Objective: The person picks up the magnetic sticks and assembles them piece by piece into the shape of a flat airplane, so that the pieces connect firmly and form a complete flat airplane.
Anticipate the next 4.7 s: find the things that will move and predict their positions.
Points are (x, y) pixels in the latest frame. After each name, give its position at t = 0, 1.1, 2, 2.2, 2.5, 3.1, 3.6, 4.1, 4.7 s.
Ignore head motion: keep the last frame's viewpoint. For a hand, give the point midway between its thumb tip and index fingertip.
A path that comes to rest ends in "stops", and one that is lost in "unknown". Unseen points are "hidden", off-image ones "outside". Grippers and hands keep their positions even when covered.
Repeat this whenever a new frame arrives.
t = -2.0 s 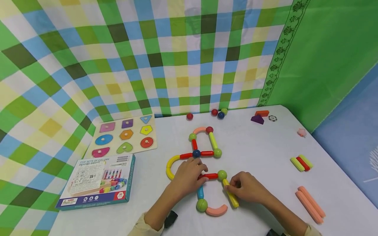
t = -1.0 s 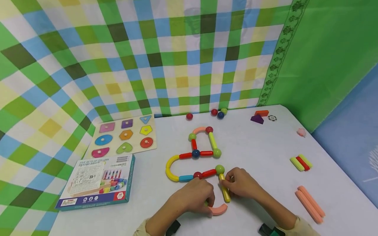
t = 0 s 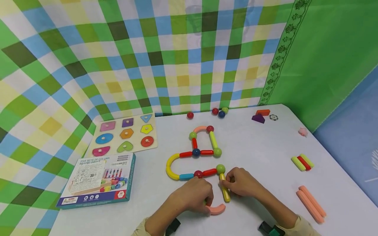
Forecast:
curved pink magnetic stick: (217, 210) (216, 211) (215, 211) (215, 211) (214, 211) (214, 213) (214, 215) stops
dark blue magnetic ball: (221, 114) (221, 116) (229, 151) (231, 175) (227, 196) (226, 209) stops
right hand: (227, 186) (225, 117) (231, 154) (232, 178) (229, 200) (229, 189) (226, 187) (226, 189) (229, 189)

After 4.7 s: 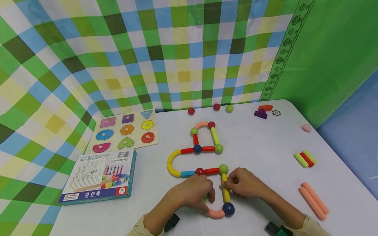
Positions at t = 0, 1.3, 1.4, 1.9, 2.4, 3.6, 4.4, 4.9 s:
long pink magnetic stick: (316, 198) (309, 185) (298, 176) (237, 159) (230, 159) stops
long pink magnetic stick: (312, 204) (312, 204) (312, 204) (312, 204) (312, 204) (312, 204) (312, 204) (279, 186)
left hand: (214, 210) (218, 196) (216, 187) (206, 172) (206, 173) (212, 176) (214, 177) (215, 178)
right hand: (230, 187) (306, 185) (296, 177) (240, 158) (232, 159) (231, 158) (292, 184) (274, 185)

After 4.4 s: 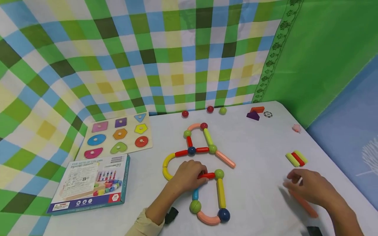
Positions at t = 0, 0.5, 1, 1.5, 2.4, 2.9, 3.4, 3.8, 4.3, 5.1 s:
long pink magnetic stick: (226, 159) (226, 159) (226, 159) (226, 159) (224, 153) (223, 156) (220, 157) (218, 154) (217, 152) (223, 153)
long pink magnetic stick: (304, 204) (273, 186) (231, 171) stops
right hand: (285, 183) (268, 185) (231, 175) (229, 169) (229, 156) (227, 159) (223, 160) (217, 153) (217, 153) (227, 154)

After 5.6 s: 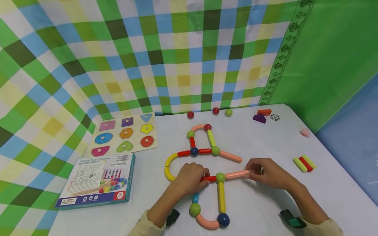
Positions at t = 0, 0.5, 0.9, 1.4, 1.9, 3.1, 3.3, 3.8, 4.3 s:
green magnetic ball: (229, 113) (229, 113) (229, 113) (229, 113) (229, 113) (228, 113) (230, 117) (250, 145) (249, 162)
short lime magnetic stick: (300, 165) (300, 165) (299, 164) (297, 163) (285, 161) hidden hidden (276, 162) hidden
left hand: (211, 182) (211, 183) (211, 182) (211, 182) (209, 182) (210, 182) (210, 182) (220, 169) (230, 156)
right hand: (248, 174) (247, 171) (285, 159) (306, 168) (291, 166) (232, 114) (233, 118) (251, 147) (250, 164)

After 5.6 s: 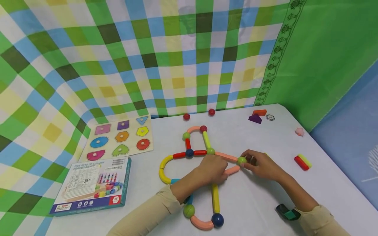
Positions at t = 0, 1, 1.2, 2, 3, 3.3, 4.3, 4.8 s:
short lime magnetic stick: hidden (269, 158) (264, 158) (250, 157) (247, 158) stops
short red magnetic stick: (301, 163) (301, 163) (301, 163) (301, 163) (300, 160) (293, 164) (250, 170) (251, 172)
right hand: (244, 163) (273, 162) (268, 161) (254, 157) (303, 164) (297, 168) (255, 169) (228, 122)

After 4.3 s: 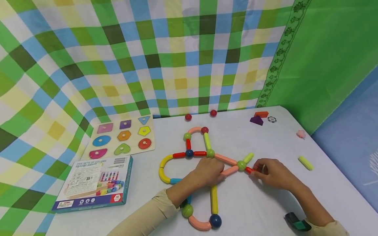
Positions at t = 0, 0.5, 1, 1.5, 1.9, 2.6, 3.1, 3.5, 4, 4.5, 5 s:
red magnetic ball: (213, 113) (213, 113) (212, 113) (225, 124) (254, 145) (261, 155) stops
short lime magnetic stick: (305, 163) (305, 163) (305, 163) (305, 163) (305, 163) (305, 163) (305, 163) (305, 163) (286, 167) (266, 168) (264, 169)
left hand: (226, 178) (225, 178) (225, 178) (224, 178) (240, 166) (250, 165) (250, 165) (251, 163) (255, 175) stops
right hand: (256, 171) (230, 123) (216, 115) (226, 126) (253, 146) (261, 155) (301, 156) (308, 165) (290, 169) (269, 166) (260, 150)

